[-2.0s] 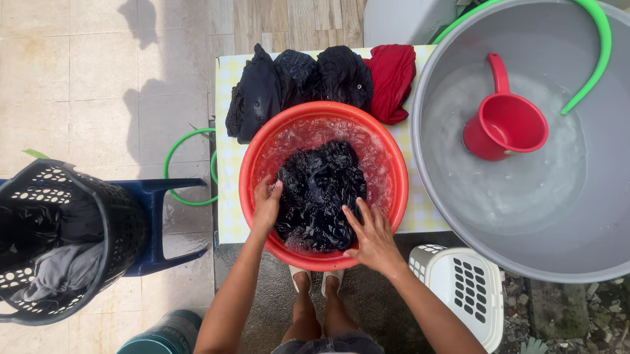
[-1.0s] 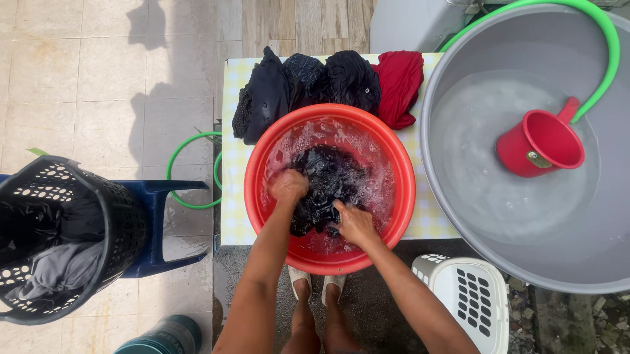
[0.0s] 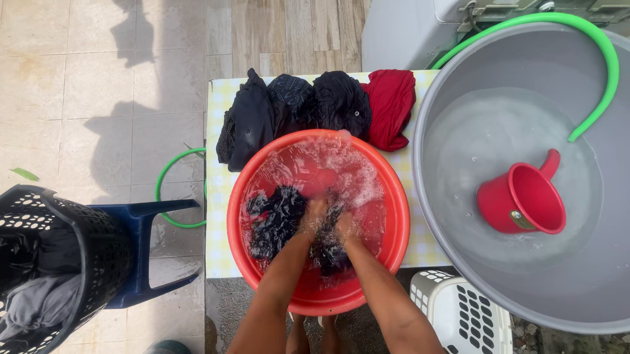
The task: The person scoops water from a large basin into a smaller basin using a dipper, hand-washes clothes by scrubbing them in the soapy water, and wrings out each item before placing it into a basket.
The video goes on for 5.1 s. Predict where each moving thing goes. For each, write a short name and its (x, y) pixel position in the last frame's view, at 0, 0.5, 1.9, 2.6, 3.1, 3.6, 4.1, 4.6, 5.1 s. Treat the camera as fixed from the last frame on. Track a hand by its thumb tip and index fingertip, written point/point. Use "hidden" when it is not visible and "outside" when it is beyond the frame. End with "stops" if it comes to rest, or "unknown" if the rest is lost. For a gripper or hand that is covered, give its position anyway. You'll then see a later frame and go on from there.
dark navy garment with pale trim: (300, 226) (329, 220) (304, 204) (295, 195) (350, 183) (319, 252) (306, 189) (313, 197) (334, 251)
left hand: (335, 202)/(328, 198) (321, 165)/(312, 154) (320, 217)/(315, 199) (323, 213)/(316, 201) (376, 89)/(310, 79) (300, 126)/(279, 88) (323, 219)/(308, 187) (309, 215)/(308, 196) (348, 234)/(343, 135)
right hand: (326, 228)/(335, 204) (400, 217)/(404, 206) (357, 213)/(355, 198) (327, 205)/(326, 196) (411, 64)/(398, 67) (421, 106)/(401, 78) (331, 214)/(326, 179) (345, 212)/(345, 200) (379, 159)/(373, 148)

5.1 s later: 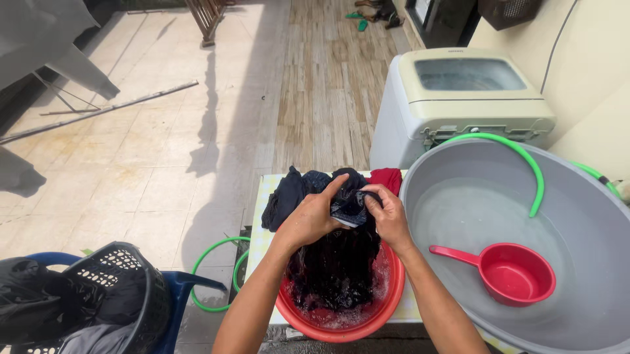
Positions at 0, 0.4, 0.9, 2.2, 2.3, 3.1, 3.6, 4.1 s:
dark navy garment with pale trim: (340, 246) (368, 196) (324, 257) (325, 243) (330, 241) (346, 254) (342, 272) (338, 223)
left hand: (348, 226)/(346, 173) (431, 73)/(420, 32) (336, 240)/(329, 227) (279, 264)/(245, 249) (318, 287)/(280, 248) (334, 244)/(333, 237) (324, 255)/(328, 249) (326, 205)/(324, 196)
right hand: (366, 197)/(363, 192) (542, 28)/outside (319, 286)/(334, 244) (358, 226)/(344, 223) (358, 222)/(344, 221) (371, 246)/(343, 243) (363, 256)/(347, 256) (365, 210)/(352, 207)

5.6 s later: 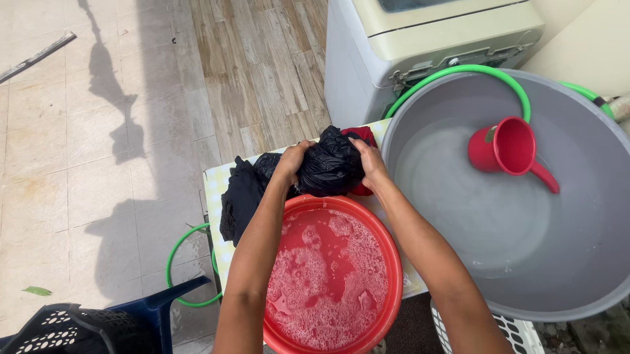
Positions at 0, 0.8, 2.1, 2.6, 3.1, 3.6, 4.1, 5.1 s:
dark navy garment with pale trim: (330, 164) outside (498, 351) outside hidden hidden hidden hidden
black shorts with elastic waistband: (243, 197) (243, 197) (243, 197) (243, 197) (243, 197) (226, 195) (236, 174) (293, 241)
left hand: (311, 140)/(320, 147) outside/(578, 330) (490, 346)/(470, 332) (434, 321)/(424, 303) (279, 232)/(275, 224) (259, 200)/(223, 196) (241, 199)/(231, 183) (310, 297)/(296, 267)
right hand: (352, 139)/(347, 145) outside outside (477, 335)/(445, 313) (328, 247)/(316, 240) (295, 185)/(300, 176) (295, 197)/(300, 178) (329, 277)/(317, 253)

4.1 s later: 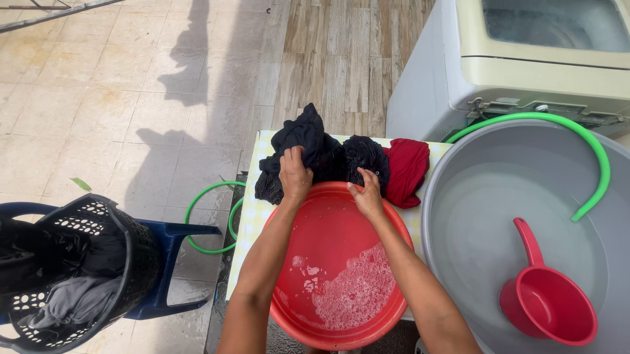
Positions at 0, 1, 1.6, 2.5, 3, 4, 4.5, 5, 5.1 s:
black shorts with elastic waistband: (307, 143) (330, 219) (327, 272) (334, 271) (329, 270) (327, 257) (322, 282) (319, 270) (324, 278)
left hand: (303, 167)/(301, 149) (330, 281)/(326, 249) (346, 252)/(336, 219) (341, 262)/(327, 249) (314, 248)/(294, 227) (330, 266)/(319, 254) (313, 236)/(301, 223) (344, 285)/(334, 262) (344, 282)/(332, 262)
right hand: (349, 184)/(359, 168) (353, 270)/(349, 244) (320, 321)/(351, 267) (333, 280)/(337, 258) (354, 314)/(350, 261) (343, 293)/(346, 286) (328, 328)/(358, 273) (333, 271)/(353, 249) (335, 272)/(350, 254)

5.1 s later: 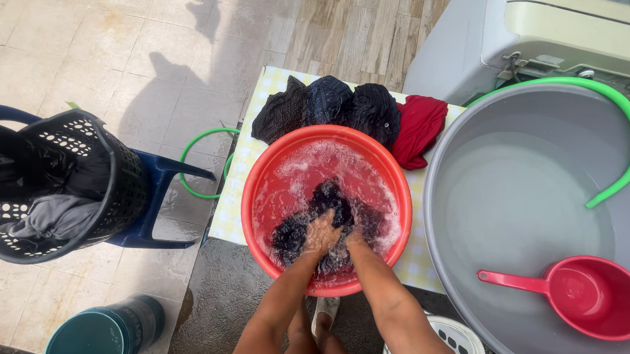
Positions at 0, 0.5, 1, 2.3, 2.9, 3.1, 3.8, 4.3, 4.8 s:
black shorts with elastic waistband: (320, 224) (322, 224) (319, 222) (325, 208) (328, 203) (334, 232) stops
white plastic laundry basket: (448, 338) (448, 338) (448, 338) (448, 338) (448, 338) outside outside outside outside
left hand: (342, 227)/(332, 206) (310, 189)/(304, 170) (328, 188)/(341, 161) (338, 191)/(338, 165) (355, 258)/(352, 228) outside/(449, 346) outside/(383, 348) (384, 350)/(398, 338) outside/(409, 345)
right hand: (333, 218)/(351, 204) (333, 249)/(333, 225) (337, 197)/(336, 173) (373, 183)/(378, 173) outside outside outside outside outside

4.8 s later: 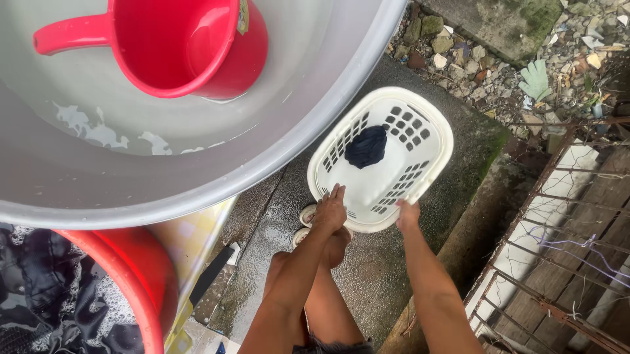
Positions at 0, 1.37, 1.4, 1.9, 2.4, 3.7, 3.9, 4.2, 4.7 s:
black shorts with elastic waistband: (54, 293) (34, 246) (39, 240) outside outside hidden hidden outside (39, 255)
white plastic laundry basket: (381, 159) outside stops
left hand: (344, 207)/(342, 185) (47, 265)/(16, 246) (52, 263)/(21, 244) outside outside unknown
right hand: (396, 200)/(404, 192) (83, 223)/(42, 213) (88, 215)/(49, 205) outside outside unknown

